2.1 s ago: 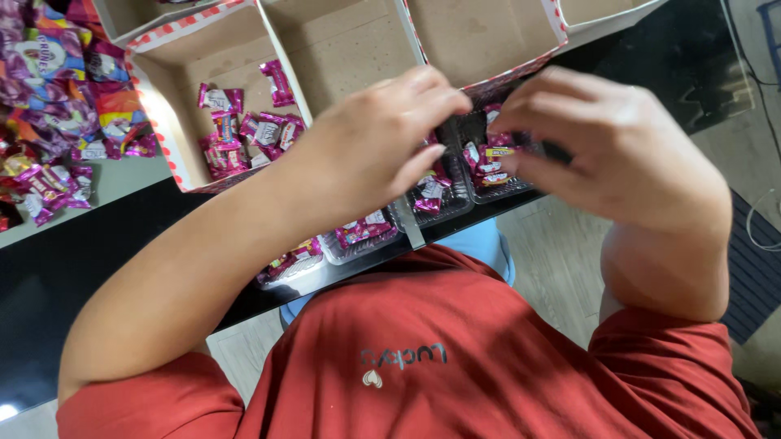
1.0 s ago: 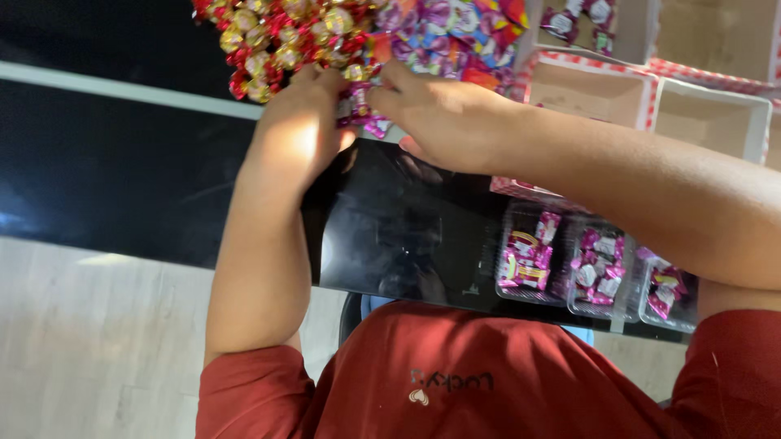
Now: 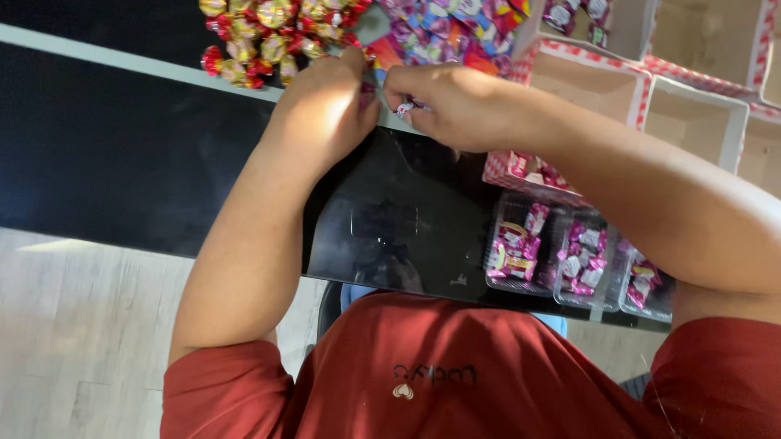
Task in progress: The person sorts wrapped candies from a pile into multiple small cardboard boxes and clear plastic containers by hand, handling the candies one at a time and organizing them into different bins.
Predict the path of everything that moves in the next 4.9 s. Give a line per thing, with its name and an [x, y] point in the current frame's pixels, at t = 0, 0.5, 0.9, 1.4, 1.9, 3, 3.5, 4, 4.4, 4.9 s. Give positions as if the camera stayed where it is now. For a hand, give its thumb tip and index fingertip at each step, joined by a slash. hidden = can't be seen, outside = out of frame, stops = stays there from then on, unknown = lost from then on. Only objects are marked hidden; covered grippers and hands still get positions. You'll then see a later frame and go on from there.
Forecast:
gold candy with red ends: [360, 50] [360, 50] [360, 50] [360, 50] [360, 50] hidden hidden [435, 51] [454, 73] [484, 102]
bunch of small magenta candies: [406, 110] [602, 225] [656, 193] [635, 123] [614, 52] hidden hidden [650, 6] [744, 188] hidden
small magenta candy: [366, 96] [473, 151] hidden hidden hidden hidden hidden hidden hidden hidden
left hand: [371, 105]/[355, 81] [450, 157]/[451, 138] [530, 209]/[530, 180] [505, 95]/[499, 78] [487, 108]/[488, 86] [346, 56]/[342, 14] [332, 49]/[330, 35] [436, 64]/[436, 52] [457, 78]/[464, 57] [546, 123]/[545, 112]
right hand: [407, 119]/[392, 102] [597, 236]/[572, 211] [634, 209]/[610, 180] unknown

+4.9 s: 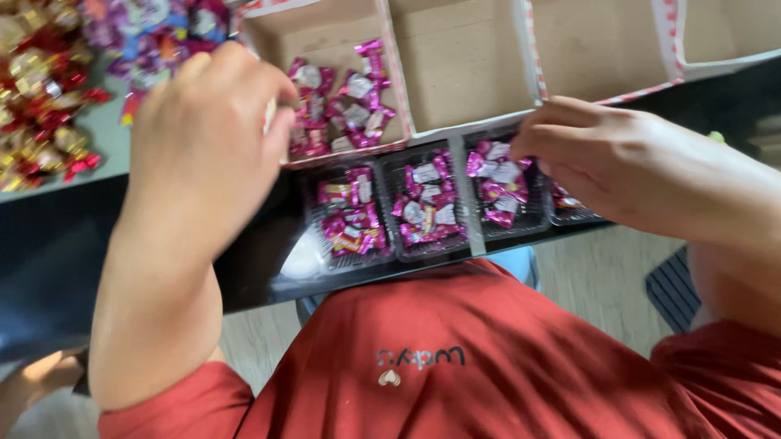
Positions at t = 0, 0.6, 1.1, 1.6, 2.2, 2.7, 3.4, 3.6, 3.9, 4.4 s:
gold candy with red ends: [228, 123] [276, 137] stops
left hand: [291, 115]/[278, 107] [249, 99]/[263, 87] [277, 67]/[265, 32] [238, 56]/[216, 32] [294, 88]/[298, 77] [274, 81]/[275, 74] [207, 101]/[200, 85] [209, 139]/[212, 125] [203, 145]/[203, 118] [174, 139]/[158, 128]
right hand: [550, 179]/[518, 162] [492, 183]/[468, 166] [457, 211]/[440, 185] [466, 212]/[445, 189] [467, 215]/[439, 194] [441, 188]/[426, 165] [424, 166]/[411, 147] [353, 148]/[338, 135] [263, 154]/[238, 152] [269, 125]/[250, 117]

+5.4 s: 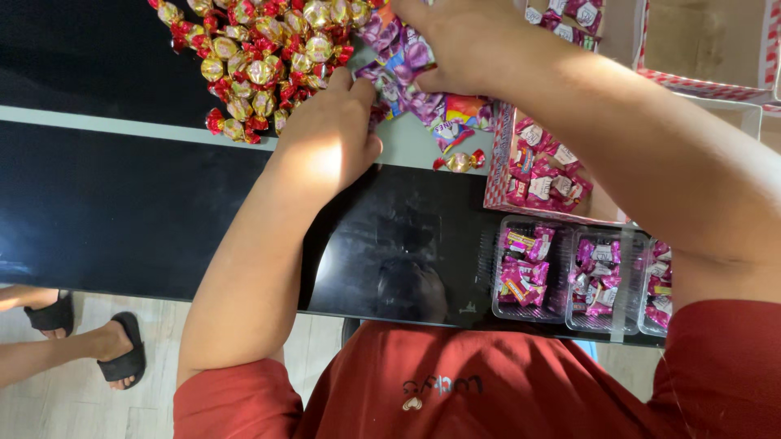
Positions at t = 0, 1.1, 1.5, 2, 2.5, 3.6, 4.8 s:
purple prune candy packet: [382, 104] [669, 144] [662, 168] stops
bunch of purple prune packets: hidden outside outside [735, 140] outside [715, 47] [715, 47]
bunch of purple prune packets: hidden hidden hidden hidden hidden [471, 58] outside
left hand: [370, 143]/[360, 100] [660, 145]/[663, 124] [651, 128]/[661, 101] [597, 90]/[601, 63] [500, 88]/[502, 55] [432, 148]/[430, 56] [422, 114]/[424, 78]

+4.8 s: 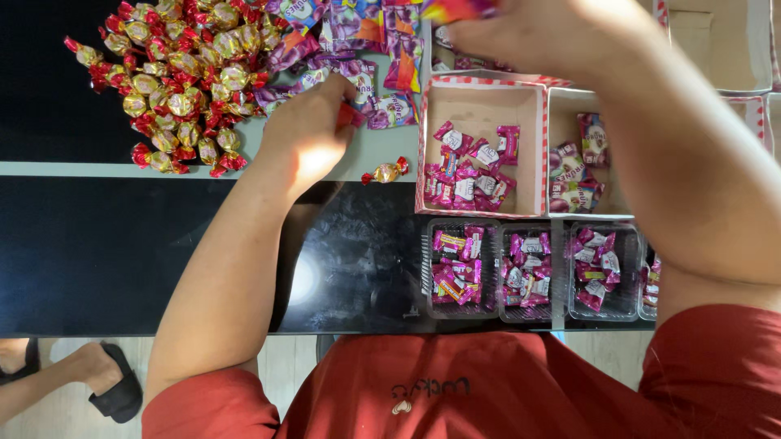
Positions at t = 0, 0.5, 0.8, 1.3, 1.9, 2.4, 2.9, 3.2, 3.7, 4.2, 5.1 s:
bunch of purple prune packets: [461, 10] [633, 40] hidden hidden hidden hidden hidden hidden hidden hidden hidden
bunch of purple and orange prune packets: [354, 110] [402, 105] [426, 111] [397, 108] [504, 79] [610, 43] hidden hidden hidden hidden hidden
bunch of purple prune packets: hidden hidden hidden hidden hidden hidden [363, 82] [363, 82] [339, 75] [347, 62] [649, 98]
left hand: [350, 128]/[347, 94] [385, 97]/[386, 75] [428, 151]/[426, 87] [406, 133]/[404, 92] [524, 99]/[508, 83] [390, 61]/[370, 27] [328, 104]/[310, 53] [326, 107]/[300, 61] [335, 122]/[312, 73] [330, 114]/[321, 86] [341, 102]/[340, 78]
right hand: [463, 38]/[481, 19] [630, 22]/[632, 22] unknown

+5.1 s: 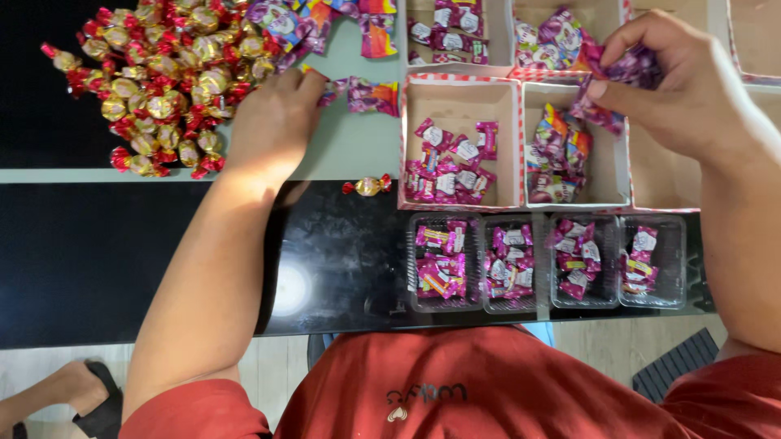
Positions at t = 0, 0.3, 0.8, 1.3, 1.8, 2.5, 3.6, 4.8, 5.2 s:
bunch of purple prune packets: [616, 83] [613, 102] [646, 41] hidden hidden hidden hidden hidden hidden
pair of purple prune packets: [320, 88] [300, 72] [296, 72] [488, 70] [587, 22] hidden hidden hidden hidden
bunch of purple prune packets: hidden hidden hidden [389, 2] [389, 2] outside outside [584, 18] hidden
left hand: [319, 112]/[316, 89] [286, 93]/[283, 81] [278, 93]/[278, 68] [486, 71]/[477, 60] [545, 32]/outside [351, 63]/outside [357, 72]/[333, 15] [424, 113]/[418, 80] [232, 74]/[209, 46]
right hand: [593, 91]/[607, 64] [599, 112]/[612, 84] [634, 31]/[643, 24] [644, 136]/[638, 102] [682, 181]/[680, 151] [380, 43]/outside outside [566, 41]/[578, 2] [498, 15]/outside

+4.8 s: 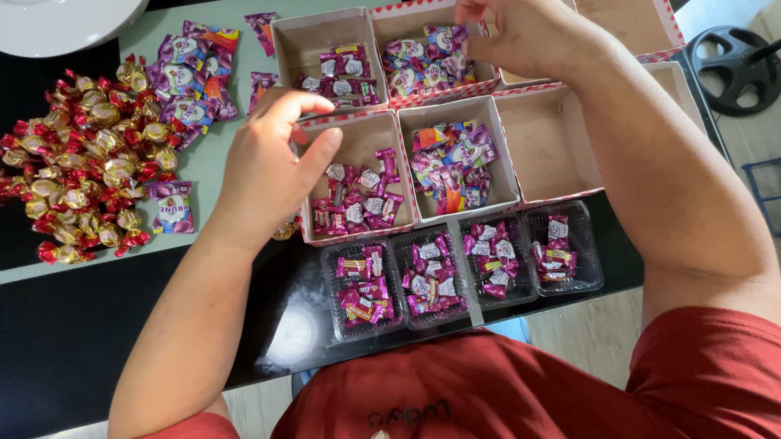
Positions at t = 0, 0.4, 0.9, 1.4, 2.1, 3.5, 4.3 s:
purple prune candy packet: [172, 207] [172, 207] hidden hidden [231, 174] hidden hidden
bunch of purple prune packets: hidden [251, 124] [263, 144] [258, 131] [583, 93] [535, 175] [514, 135]
left hand: [336, 137]/[326, 109] [162, 128]/[135, 106] [217, 197]/[177, 176] [226, 212]/[199, 189] [244, 182]/[241, 160] [405, 116]/[403, 94] [146, 90]/[128, 64]
right hand: [465, 54]/[466, 20] [400, 41]/[398, 9] [279, 153]/[228, 93] [277, 130]/[242, 112] [554, 134]/[568, 99] [528, 194]/[525, 177] [460, 93]/[452, 53]

